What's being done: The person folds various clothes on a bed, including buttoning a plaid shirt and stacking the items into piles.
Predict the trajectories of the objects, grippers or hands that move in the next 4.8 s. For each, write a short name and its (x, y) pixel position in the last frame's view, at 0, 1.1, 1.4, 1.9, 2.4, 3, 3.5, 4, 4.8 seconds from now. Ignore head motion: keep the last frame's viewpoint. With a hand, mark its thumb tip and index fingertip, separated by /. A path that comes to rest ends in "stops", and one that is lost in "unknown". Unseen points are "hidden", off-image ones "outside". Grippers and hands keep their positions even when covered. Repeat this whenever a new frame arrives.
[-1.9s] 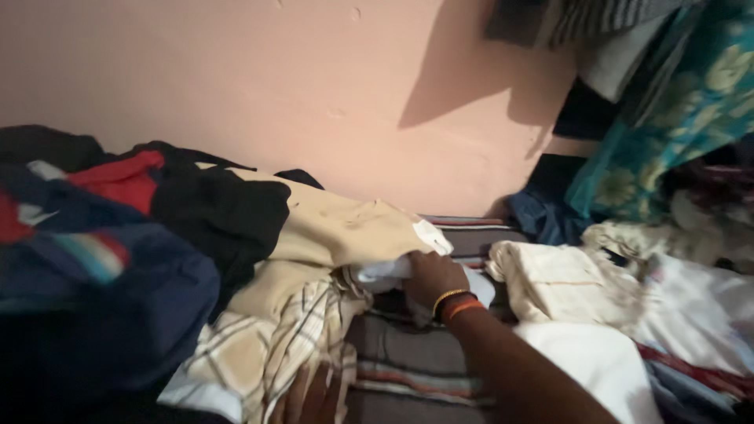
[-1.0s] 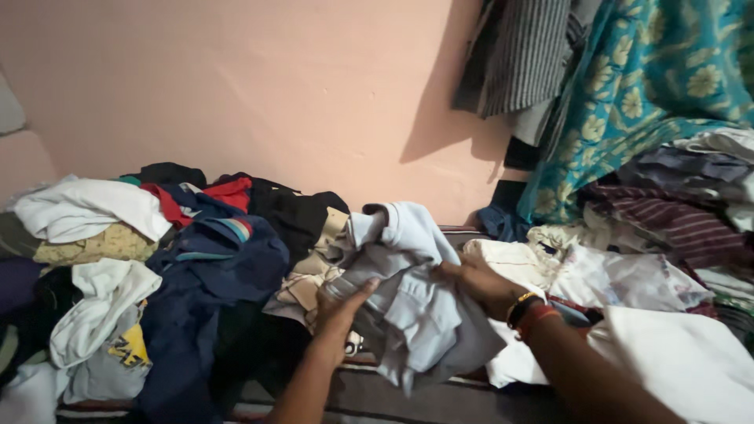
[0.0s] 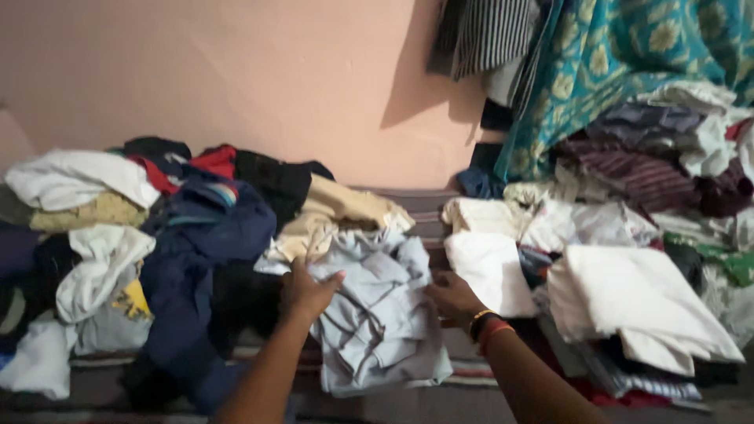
light blue garment: (377, 309) (377, 340) (354, 337) (324, 331) (308, 315) (317, 308) (335, 297) (373, 322) (363, 324)
left hand: (344, 273)/(305, 253) (372, 353)/(373, 334) (262, 306)/(267, 306) (144, 289)/(161, 271) (142, 276)/(167, 264) (147, 271)/(169, 260) (243, 235)/(266, 219) (381, 355)/(384, 328) (350, 368)/(337, 318)
right hand: (421, 282)/(422, 284) (419, 337)/(422, 341) (410, 345)/(422, 341) (394, 352)/(399, 325) (360, 294)/(362, 263) (374, 266)/(377, 254) (375, 336)/(395, 304) (437, 326)/(417, 337) (371, 363)/(384, 321)

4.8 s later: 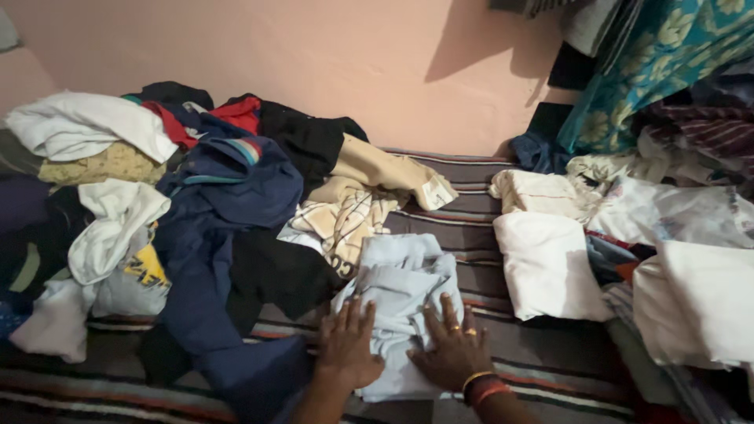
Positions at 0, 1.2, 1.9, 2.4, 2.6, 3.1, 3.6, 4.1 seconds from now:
light blue garment: (401, 309) (414, 307) (412, 313) (412, 321) (415, 308) (412, 306) (400, 302) (401, 296)
left hand: (383, 357)/(370, 299) (392, 392)/(402, 334) (372, 368)/(382, 362) (369, 317)/(378, 312) (367, 295)/(375, 292) (374, 294)/(370, 285) (366, 291)/(357, 292) (377, 288)/(352, 285)
right hand: (408, 356)/(426, 306) (441, 421)/(429, 327) (447, 373)/(440, 368) (455, 347)/(453, 303) (464, 344)/(464, 290) (452, 329)/(450, 308) (443, 292)/(445, 296) (444, 280)/(440, 289)

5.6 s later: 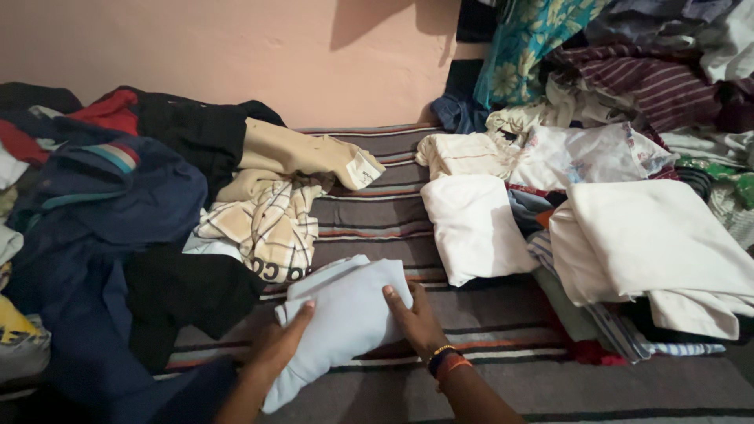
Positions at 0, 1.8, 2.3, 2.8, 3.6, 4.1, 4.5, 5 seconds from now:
light blue garment: (342, 316) (384, 227) (466, 228) (479, 212) (480, 207) (490, 205) (482, 204) (466, 211)
small folded white garment: (476, 227) (625, 121) (657, 242) (652, 264) (656, 259) (659, 248) stops
left hand: (310, 306)/(298, 319) (366, 223)/(376, 222) (461, 230)/(460, 239) (484, 218)/(474, 228) (446, 222)/(416, 238) (465, 218)/(458, 223) (475, 220)/(468, 212) (448, 234)/(431, 229)
right hand: (389, 288)/(398, 284) (742, 37)/(734, 30) (673, 263)/(644, 223) (608, 235)/(630, 204) (608, 229)/(629, 196) (516, 177)/(546, 156) (513, 194)/(518, 177) (464, 245)/(467, 208)

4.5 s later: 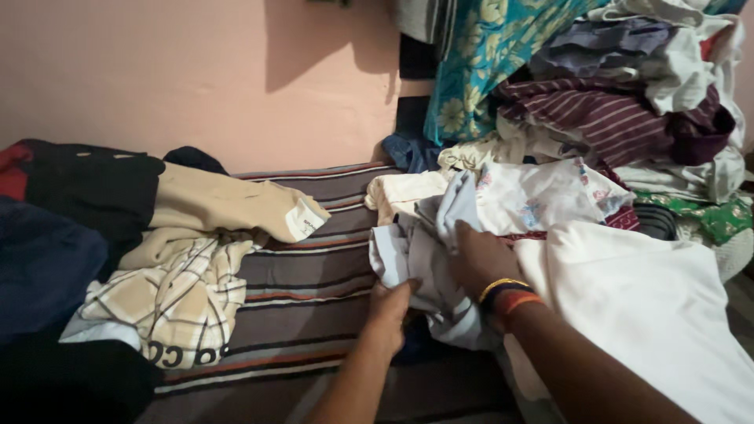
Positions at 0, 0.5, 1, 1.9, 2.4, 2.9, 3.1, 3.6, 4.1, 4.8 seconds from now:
light blue garment: (430, 259) (414, 267) (433, 257) (425, 268) (416, 262) (421, 256) (418, 247) (423, 264) stops
beige pants: (224, 203) (224, 203) (224, 203) (224, 203) (224, 203) (224, 203) (224, 203) (224, 203) (224, 203) (163, 176)
left hand: (418, 282)/(412, 270) (388, 300)/(372, 291) (430, 245)/(419, 216) (413, 244)/(399, 223) (374, 281)/(361, 262) (228, 328)/(214, 313) (201, 334)/(189, 315) (159, 324)/(148, 308) (223, 235)/(208, 197) (47, 76)/(44, 61)
right hand: (453, 255)/(461, 232) (400, 319)/(406, 269) (409, 321)/(411, 276) (401, 332)/(404, 270) (403, 331)/(400, 267) (367, 325)/(392, 266) (352, 303)/(384, 244) (370, 255)/(403, 214) (356, 274)/(381, 225) (364, 270)/(389, 221)

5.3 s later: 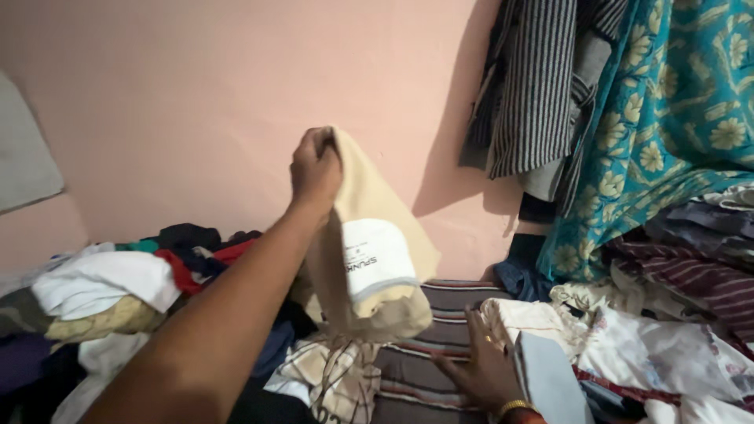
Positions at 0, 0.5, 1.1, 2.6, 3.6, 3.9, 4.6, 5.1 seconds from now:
beige pants: (368, 247) (384, 284) (456, 339) (419, 299) (422, 325) (418, 316) (417, 302) (426, 275)
left hand: (333, 139)/(336, 135) (316, 141)/(334, 145) (368, 336)/(360, 269) (325, 132)/(340, 147) (433, 202)/(426, 97) (419, 175)/(410, 115) (384, 159)/(386, 120) (403, 59)/outside
right hand: (440, 360)/(474, 305) (463, 281)/(458, 257) (478, 198)/(466, 205) (524, 137)/(542, 167) (473, 141)/(457, 138) (446, 143)/(457, 128) (462, 205)/(443, 157) (517, 155)/(468, 140)

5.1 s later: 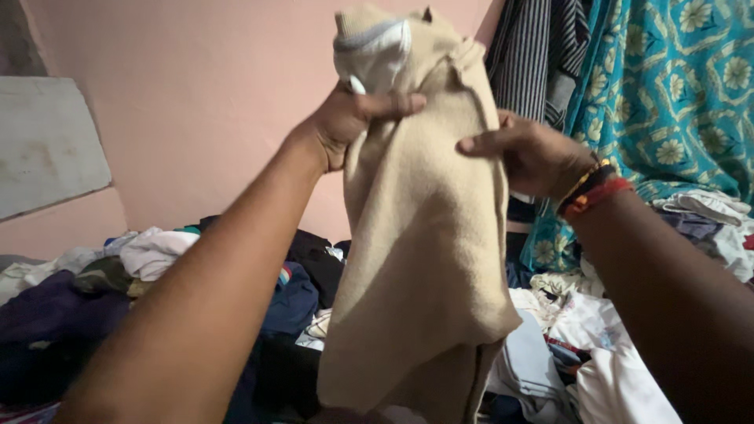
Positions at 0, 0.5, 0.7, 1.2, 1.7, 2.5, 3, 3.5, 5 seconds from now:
beige pants: (422, 230) (400, 295) (397, 317) (396, 414) outside (408, 412) (411, 413) (406, 422) outside
left hand: (418, 106)/(424, 77) (401, 194)/(392, 175) (395, 229)/(389, 212) (370, 376)/(376, 361) outside/(340, 416) (387, 398)/(389, 403) (393, 415)/(393, 421) (403, 395)/(392, 389) outside
right hand: (464, 145)/(445, 141) (430, 218)/(424, 207) (423, 247)/(424, 236) (434, 374)/(423, 349) outside (430, 411)/(427, 404) (446, 417)/(450, 415) (420, 410)/(436, 377) outside

